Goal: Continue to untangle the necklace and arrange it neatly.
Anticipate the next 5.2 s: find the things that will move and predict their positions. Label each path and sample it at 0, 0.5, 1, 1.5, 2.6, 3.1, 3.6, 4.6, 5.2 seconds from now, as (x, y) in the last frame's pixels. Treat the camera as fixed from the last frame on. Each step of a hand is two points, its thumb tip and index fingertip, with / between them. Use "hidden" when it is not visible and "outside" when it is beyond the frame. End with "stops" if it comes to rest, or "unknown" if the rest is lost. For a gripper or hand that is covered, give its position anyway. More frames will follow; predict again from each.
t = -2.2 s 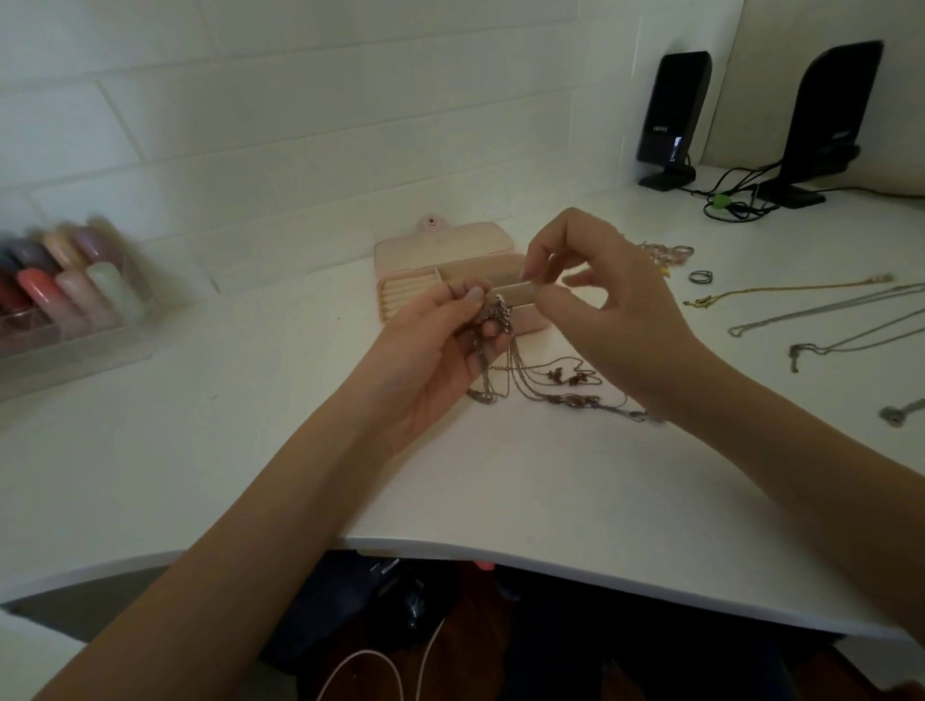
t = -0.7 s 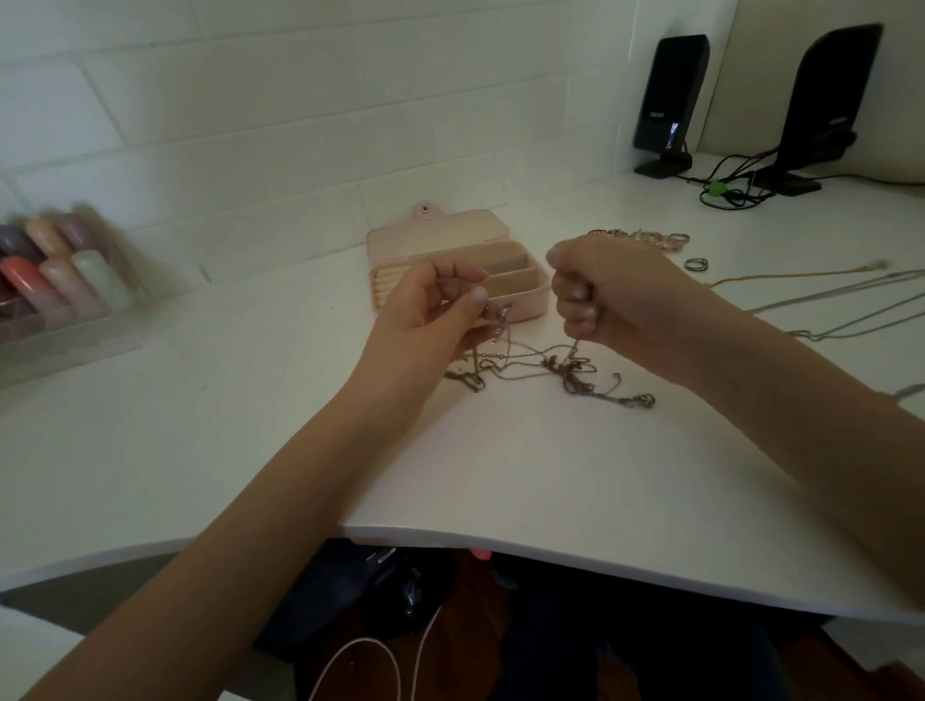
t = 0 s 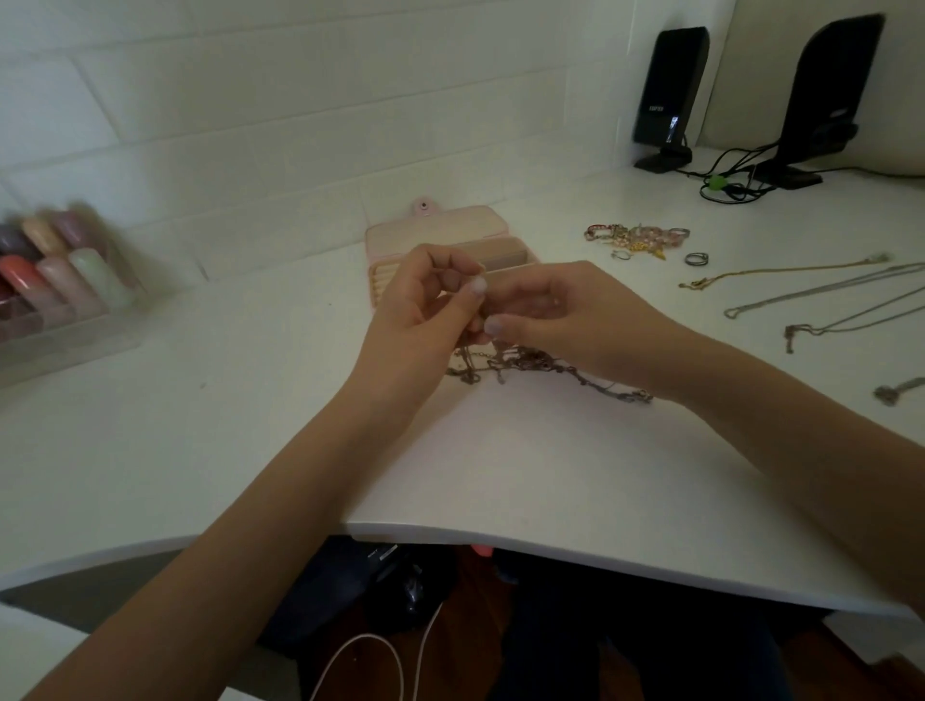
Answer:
tangled bunch of necklaces: (523, 361) (523, 354) (523, 355) (519, 354) (518, 356) (490, 368) (428, 381) (435, 391) (493, 370)
left hand: (478, 284)/(479, 275) (481, 307)/(497, 305) (464, 313)/(495, 313) (500, 301)/(501, 303) (514, 286)/(512, 252) (469, 252)/(483, 273) (463, 301)/(467, 310) (439, 289)/(412, 297) (489, 298)/(483, 316)
right hand: (483, 324)/(469, 310) (501, 289)/(511, 284) (522, 241)/(527, 250) (512, 256)/(525, 267) (545, 158)/(557, 190) (649, 38)/(665, 70) (721, 125)/(696, 156) (711, 217)/(695, 243) (703, 326)/(698, 311)

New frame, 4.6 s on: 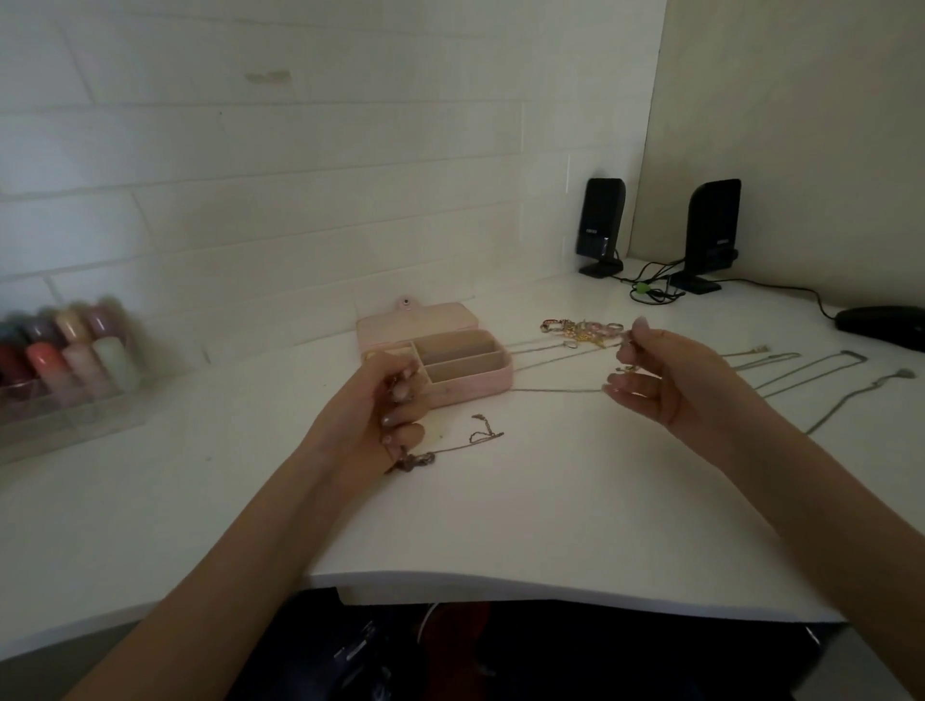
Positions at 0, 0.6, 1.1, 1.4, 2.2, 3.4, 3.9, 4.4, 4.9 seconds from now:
tangled bunch of necklaces: (422, 455) (469, 439) (450, 445) (495, 417) (522, 410) (511, 410) (478, 428) (479, 426) (488, 423)
left hand: (428, 372)/(406, 379) (466, 379)/(461, 393) (515, 357)/(511, 371) (503, 357)/(498, 375) (509, 369)/(515, 394) (498, 357)/(500, 375) (476, 343)/(485, 363) (446, 324)/(453, 343) (480, 346)/(502, 301)
right hand: (625, 321)/(616, 339) (633, 401)/(628, 389) (507, 387)/(501, 406) (529, 380)/(524, 401) (549, 357)/(538, 373) (545, 362)/(535, 380) (546, 363)/(532, 381) (552, 354)/(541, 372) (558, 350)/(545, 366)

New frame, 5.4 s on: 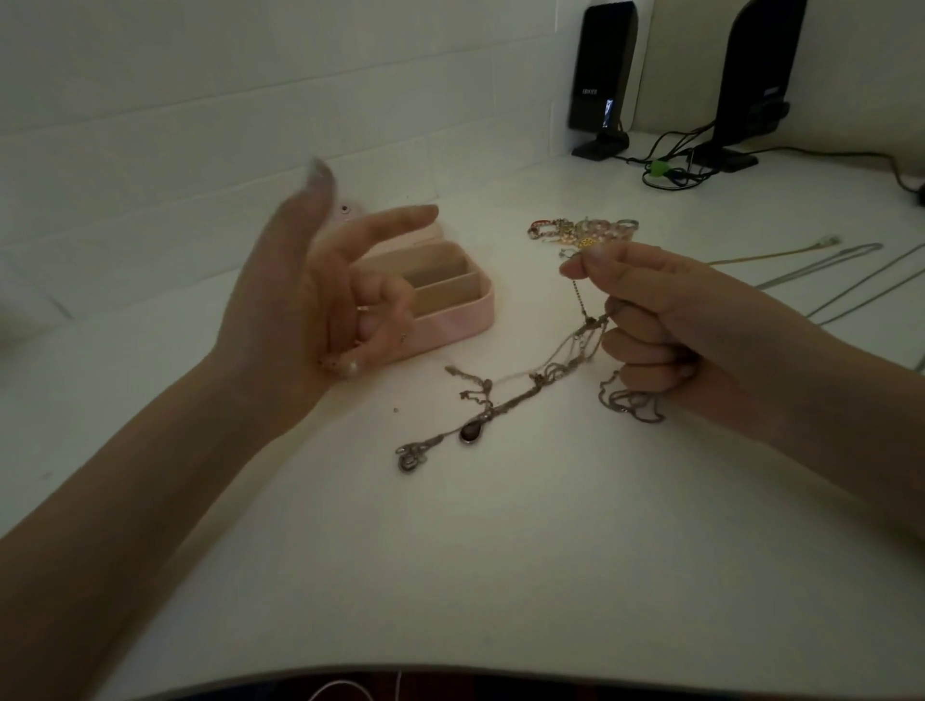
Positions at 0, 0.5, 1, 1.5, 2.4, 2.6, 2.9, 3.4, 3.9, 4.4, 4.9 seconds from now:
tangled bunch of necklaces: (520, 393) (525, 397) (512, 390) (506, 400) (519, 395) (522, 401) (513, 400) (520, 410) (524, 409) (505, 405) (481, 416)
left hand: (328, 159)/(448, 225) (554, 354)/(539, 353) (469, 306)/(477, 326) (395, 278)/(396, 287) (456, 295)/(483, 292) (532, 348)/(541, 338) (527, 316)/(531, 327) (531, 341)/(523, 352) (536, 341)/(501, 307) (423, 247)/(435, 275) (332, 155)/(375, 236)
right hand: (589, 252)/(566, 273) (572, 257)/(552, 288) (579, 260)/(557, 292) (629, 201)/(594, 227) (572, 260)/(547, 297) (573, 256)/(548, 293) (541, 277)/(522, 339) (508, 357)/(506, 309) (541, 314)/(528, 321) (548, 300)/(551, 312) (627, 225)/(629, 235)

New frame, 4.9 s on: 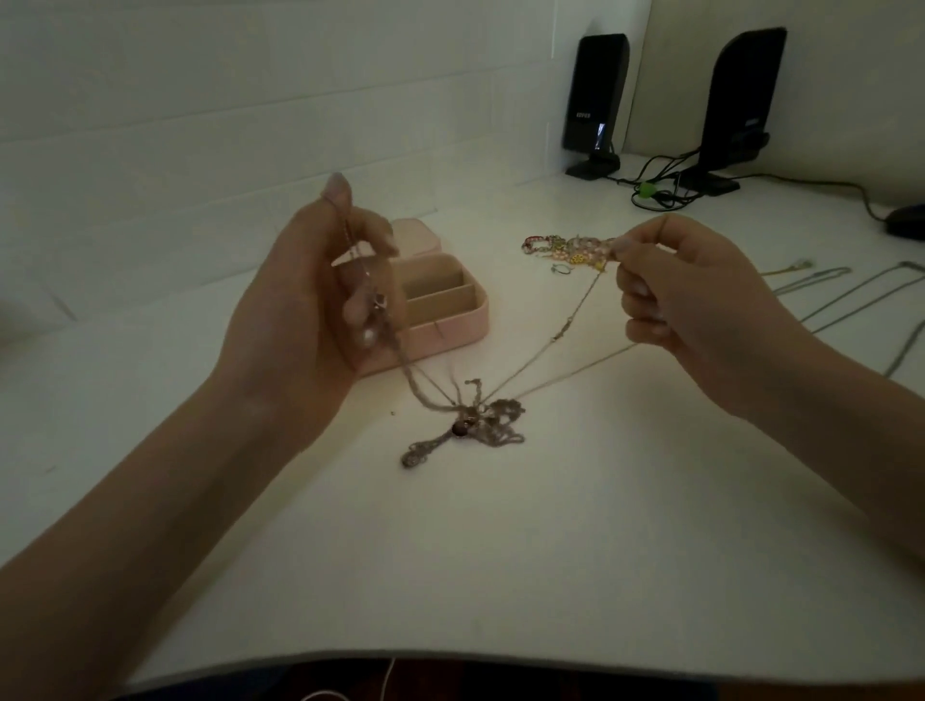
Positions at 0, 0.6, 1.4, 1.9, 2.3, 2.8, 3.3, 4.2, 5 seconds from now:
tangled bunch of necklaces: (474, 419) (441, 407) (236, 444) (236, 444) (236, 444) (236, 444) (236, 444) (245, 440) (216, 486)
thin chain necklace with small pendant: (564, 331) (659, 313) (745, 345) (791, 149) (893, 221) (687, 298) (573, 367) (496, 387) (496, 387)
left hand: (344, 175)/(381, 250) (433, 324)/(394, 349) (637, 303)/(641, 309) (465, 352)/(472, 394) (349, 371)/(328, 387) (645, 270)/(646, 267) (456, 369)/(463, 402) (262, 438)/(258, 377) (208, 398)/(193, 375)
right hand: (613, 244)/(614, 254) (702, 178)/(700, 182) (660, 167)/(634, 145) (889, 35)/outside (850, 23)/outside (618, 53)/(587, 20) (638, 254)/(637, 242) (518, 367)/(506, 304) (241, 412)/(224, 426)

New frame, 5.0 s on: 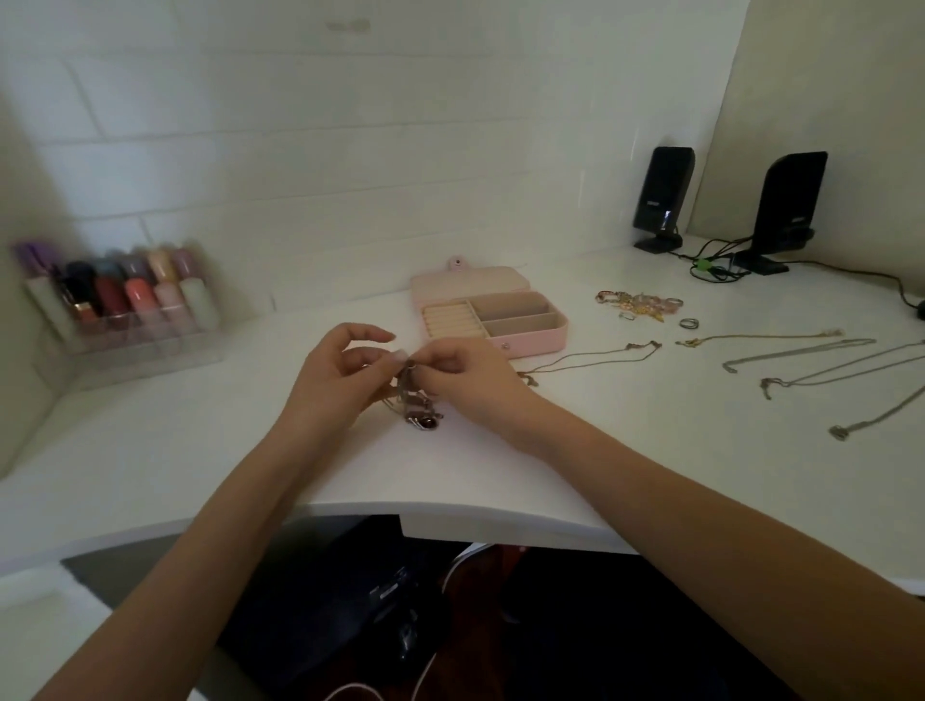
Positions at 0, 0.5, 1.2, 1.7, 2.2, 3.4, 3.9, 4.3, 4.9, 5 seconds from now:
tangled bunch of necklaces: (412, 400) (423, 406) (399, 398) (361, 396) (363, 409) (367, 405) (359, 425) (381, 396) (323, 405) (319, 409)
left hand: (400, 355)/(394, 341) (410, 363)/(413, 376) (384, 356)/(373, 378) (350, 337)/(331, 370) (312, 329)/(325, 363) (254, 314)/(328, 360) (264, 338)/(323, 362) (384, 411)/(399, 397) (272, 352)/(277, 366) (286, 349)/(279, 367)
right hand: (412, 370)/(405, 374) (404, 369)/(409, 361) (402, 344)/(403, 352) (420, 337)/(416, 337) (381, 358)/(384, 364) (403, 377)/(404, 351) (354, 433)/(354, 408) (384, 360)/(382, 356) (434, 309)/(428, 315) (422, 313)/(419, 318)

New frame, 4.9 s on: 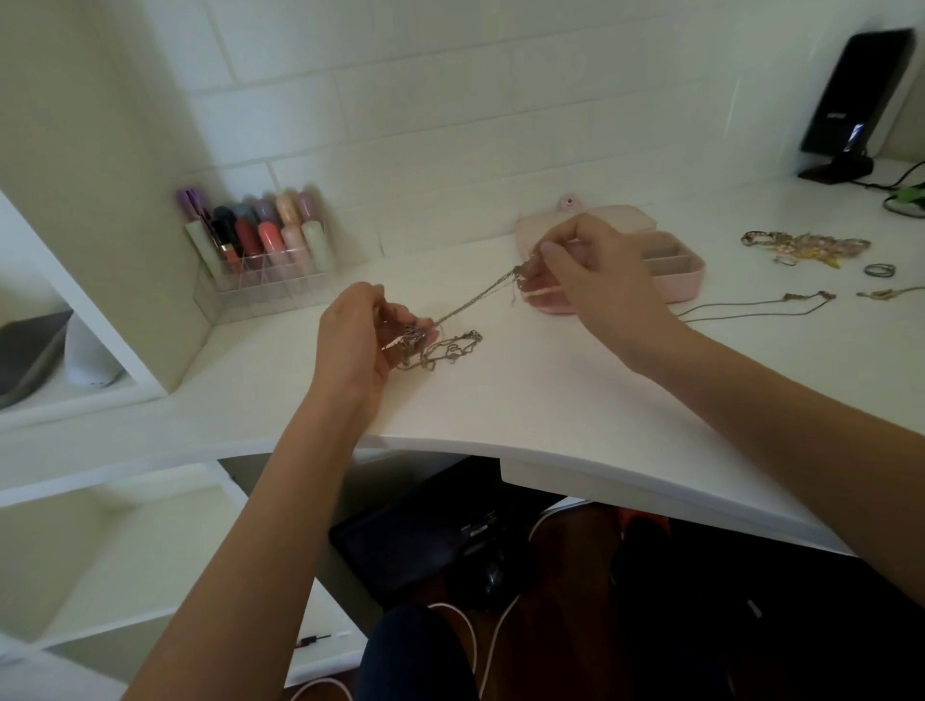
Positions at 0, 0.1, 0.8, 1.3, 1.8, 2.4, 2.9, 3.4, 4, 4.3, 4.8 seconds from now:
tangled bunch of necklaces: (429, 344) (426, 348) (463, 343) (462, 346) (491, 356) (474, 339) (459, 349) stops
left hand: (381, 290)/(386, 304) (394, 288)/(388, 305) (478, 301)/(481, 310) (471, 311)/(474, 319) (480, 330)/(480, 334) (453, 307)/(463, 326) (437, 301)/(441, 311) (427, 304)/(421, 308) (439, 296)/(415, 312) (445, 291)/(424, 305) (455, 297)/(471, 301)
right hand: (546, 248)/(539, 254) (533, 252)/(529, 257) (506, 275)/(497, 281) (484, 311)/(480, 309) (488, 313)/(491, 320) (496, 314)/(495, 323) (511, 295)/(509, 294) (498, 303)/(497, 302) (511, 276)/(535, 279) (515, 283)/(525, 279) (483, 296)/(480, 309)

